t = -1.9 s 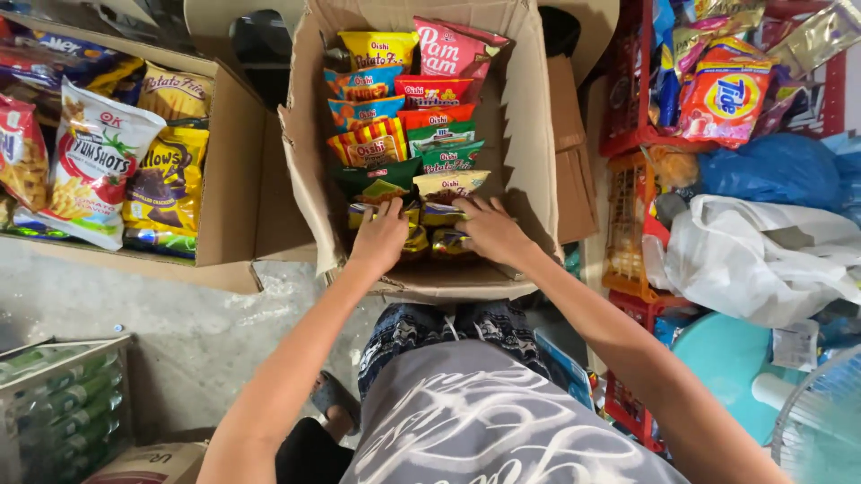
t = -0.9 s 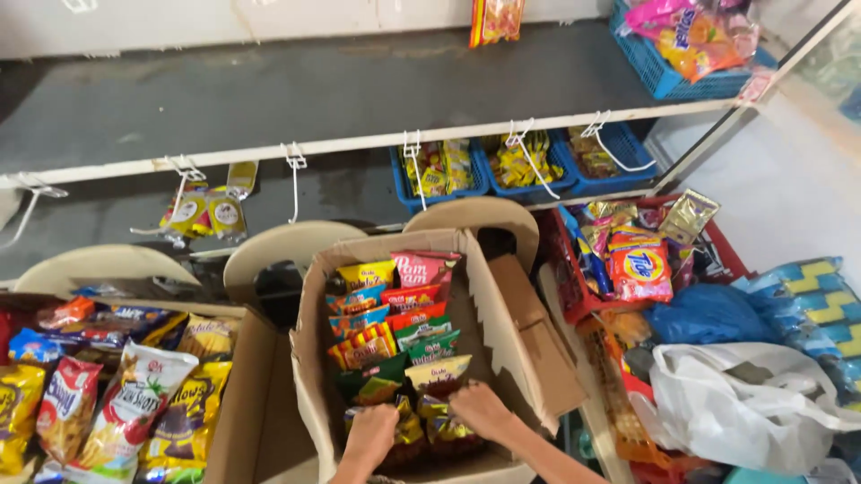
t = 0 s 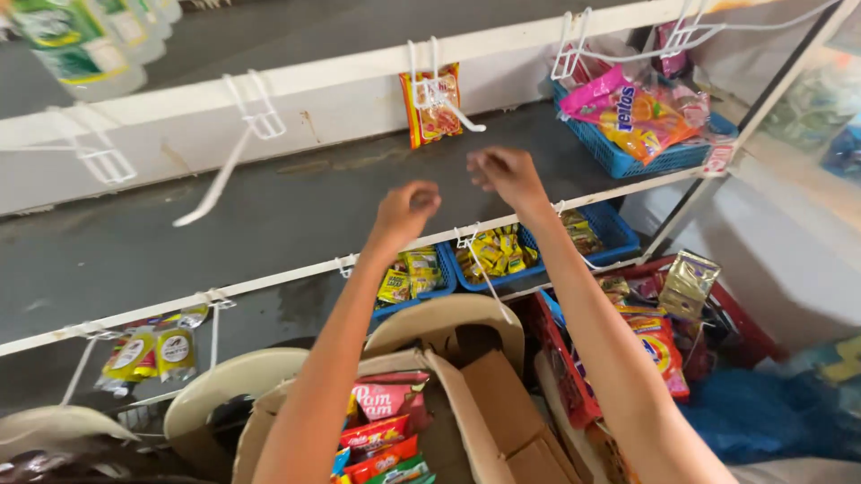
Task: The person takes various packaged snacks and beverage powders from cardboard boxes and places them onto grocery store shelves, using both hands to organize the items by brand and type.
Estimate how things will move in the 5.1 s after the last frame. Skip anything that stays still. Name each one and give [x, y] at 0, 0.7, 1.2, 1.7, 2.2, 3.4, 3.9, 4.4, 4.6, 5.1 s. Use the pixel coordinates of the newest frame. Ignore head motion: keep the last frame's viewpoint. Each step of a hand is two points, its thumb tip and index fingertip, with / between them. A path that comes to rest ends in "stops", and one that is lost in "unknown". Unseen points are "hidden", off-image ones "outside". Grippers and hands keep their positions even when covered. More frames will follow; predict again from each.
orange Oishi prawn crackers bag: [432, 105] [419, 108] [430, 129] [435, 266] outside outside outside outside outside outside
square cardboard box of small snack bags: [383, 437] [383, 437] [383, 437] [383, 437] [383, 437] [383, 437] [383, 437] [383, 437] [383, 437] outside
left hand: [436, 204]/[434, 190] [414, 137]/[378, 131] [425, 143]/[412, 129] [422, 287]/[407, 257] outside outside outside outside outside outside
right hand: [479, 160]/[471, 163] [442, 136]/[455, 110] [439, 141]/[437, 132] [457, 269]/[440, 256] outside outside outside outside outside [476, 478]/[492, 475]

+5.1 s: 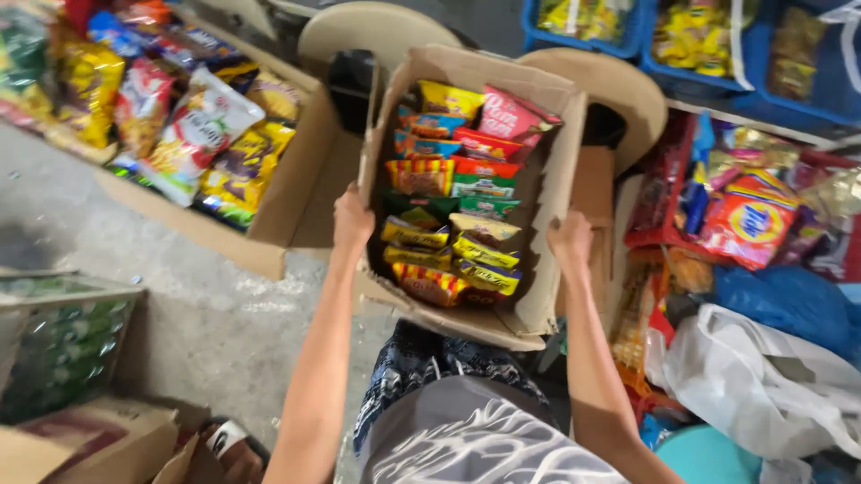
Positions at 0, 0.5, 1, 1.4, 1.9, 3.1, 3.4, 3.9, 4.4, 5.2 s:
square cardboard box of small snack bags: [468, 195] [437, 207] outside stops
blue and green Barnuts pack: hidden hidden hidden outside outside outside outside [20, 4] outside outside
left hand: [361, 207]/[358, 182] [352, 213]/[342, 185] [217, 215]/[215, 186] outside outside outside outside [13, 43]/outside outside outside
right hand: [553, 219]/[563, 224] [529, 228]/[560, 217] [335, 212]/[343, 180] [188, 90]/[193, 70] outside outside outside [41, 15]/outside outside outside

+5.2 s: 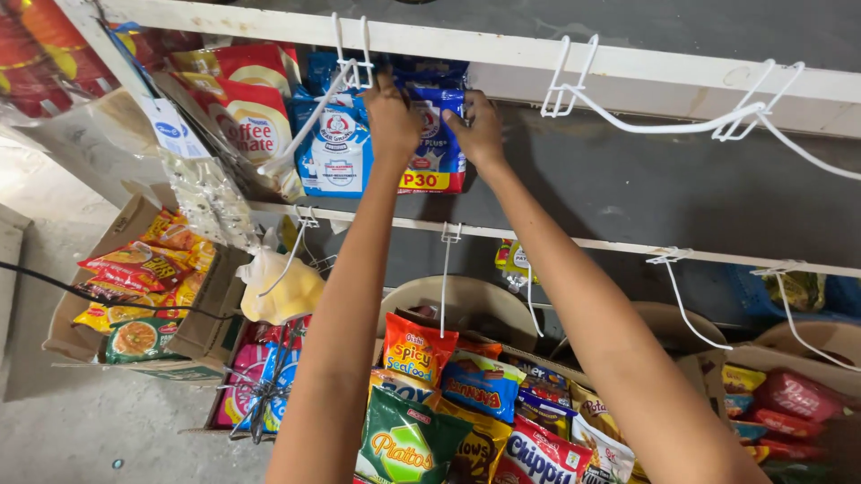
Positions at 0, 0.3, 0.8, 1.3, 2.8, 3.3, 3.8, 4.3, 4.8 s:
small blue Bear Brand P30 pouch: [433, 140] [431, 143] [442, 155] [517, 168] outside outside outside [857, 426] outside
small blue Bear Brand P30 pouch: hidden hidden [470, 112] [496, 116] outside [824, 439] [812, 434] [818, 434] [850, 457]
left hand: [402, 97]/[387, 65] [399, 81]/[385, 58] [443, 99]/[439, 81] [485, 85]/[484, 79] outside [849, 411]/[835, 406] [837, 408]/[827, 406] [841, 406]/[830, 405] outside
right hand: [447, 114]/[459, 101] [456, 124]/[461, 112] [468, 146]/[469, 143] [565, 161]/[561, 153] outside outside outside outside outside

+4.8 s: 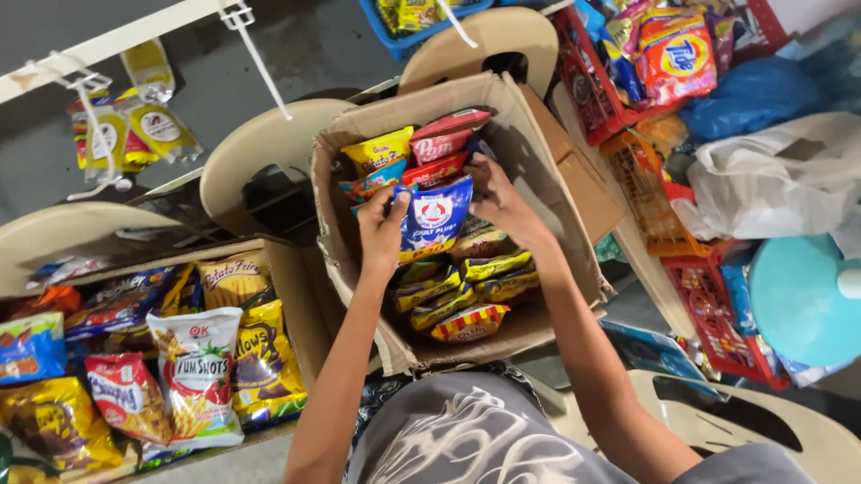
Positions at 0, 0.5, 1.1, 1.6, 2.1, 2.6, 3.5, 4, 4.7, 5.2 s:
small blue Bear Brand P30 pouch: [493, 158] [491, 161] [500, 169] [505, 174] [486, 146] stops
small blue Bear Brand P30 pouch: [433, 219] [482, 233] [558, 208] [527, 210] [510, 206] [518, 196] [514, 207] stops
left hand: [404, 194]/[407, 195] [459, 190]/[465, 188] [502, 165]/[511, 154] [493, 153]/[491, 147] [505, 187]/[515, 176] [503, 207]/[509, 172] [371, 219]/[387, 231] [398, 239]/[374, 236] [443, 305]/[432, 272] [436, 286]/[436, 263]
right hand: [467, 208]/[477, 155] [485, 248]/[501, 219] [560, 227]/[580, 212] [532, 237]/[545, 224] [511, 212]/[521, 202] [516, 211]/[522, 182] [508, 204]/[527, 184] [521, 238]/[542, 235] [497, 328]/[497, 312] [497, 314]/[489, 305]

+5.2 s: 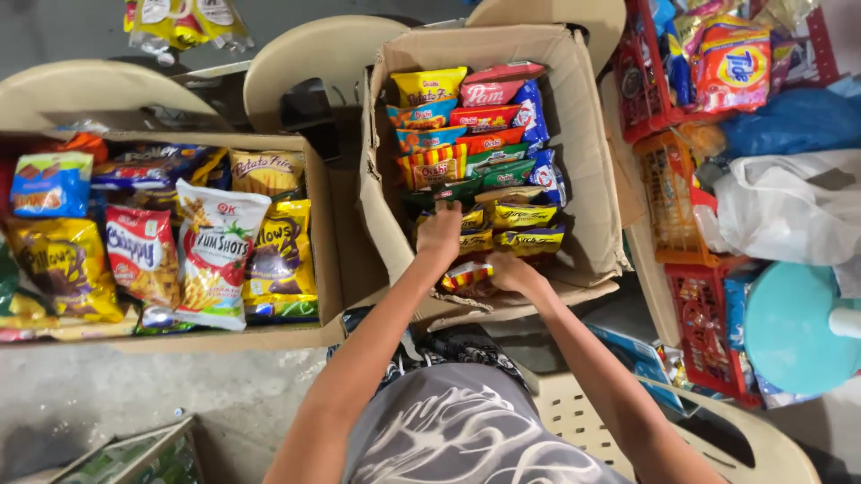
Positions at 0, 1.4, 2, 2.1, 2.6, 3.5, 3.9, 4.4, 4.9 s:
orange Oishi prawn crackers bag: [467, 277] [382, 93] [245, 154] [245, 154] hidden hidden hidden hidden hidden
left hand: [449, 229]/[455, 207] [370, 193]/[352, 147] outside outside outside outside outside outside outside
right hand: [497, 277]/[491, 267] [378, 104]/[384, 95] [87, 178]/[66, 136] outside outside outside outside outside outside

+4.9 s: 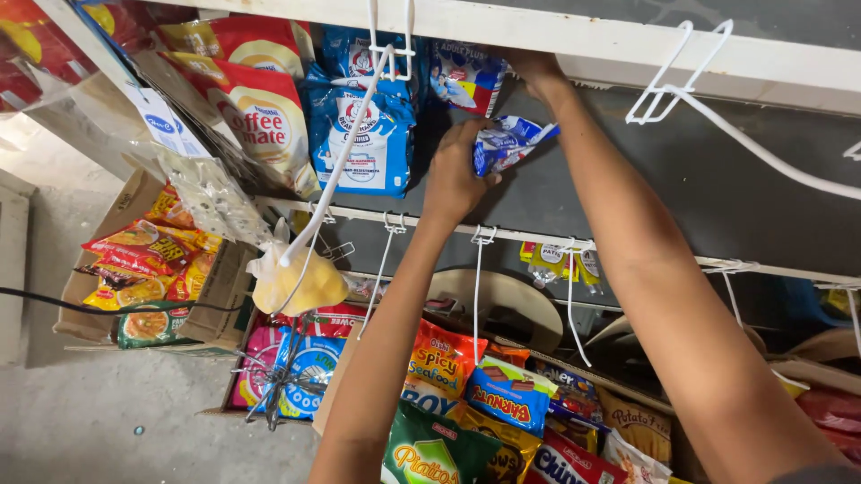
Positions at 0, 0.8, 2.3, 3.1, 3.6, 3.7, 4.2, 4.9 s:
blue Bear Brand pouch with SAVE label: [509, 144] [490, 155] [463, 116] [465, 88] stops
large blue Bear Brand Adult Plus pouch: [467, 77] [469, 65] [578, 92] [683, 143] [763, 188] [812, 238] outside outside
large blue Bear Brand Adult Plus pouch: hidden hidden [523, 72] [523, 72] [653, 123] [666, 144] [796, 296] outside
left hand: [497, 180]/[486, 125] [479, 189]/[482, 147] [445, 108]/[410, 93] [581, 108]/[551, 70] [648, 130]/[626, 112] [665, 141]/[641, 126] [817, 302]/[779, 266] outside
right hand: [485, 46]/[492, 33] [482, 54]/[496, 27] [633, 29]/[590, 37] [733, 81]/[678, 73] [764, 138]/[727, 129] [789, 172]/[761, 149] outside outside

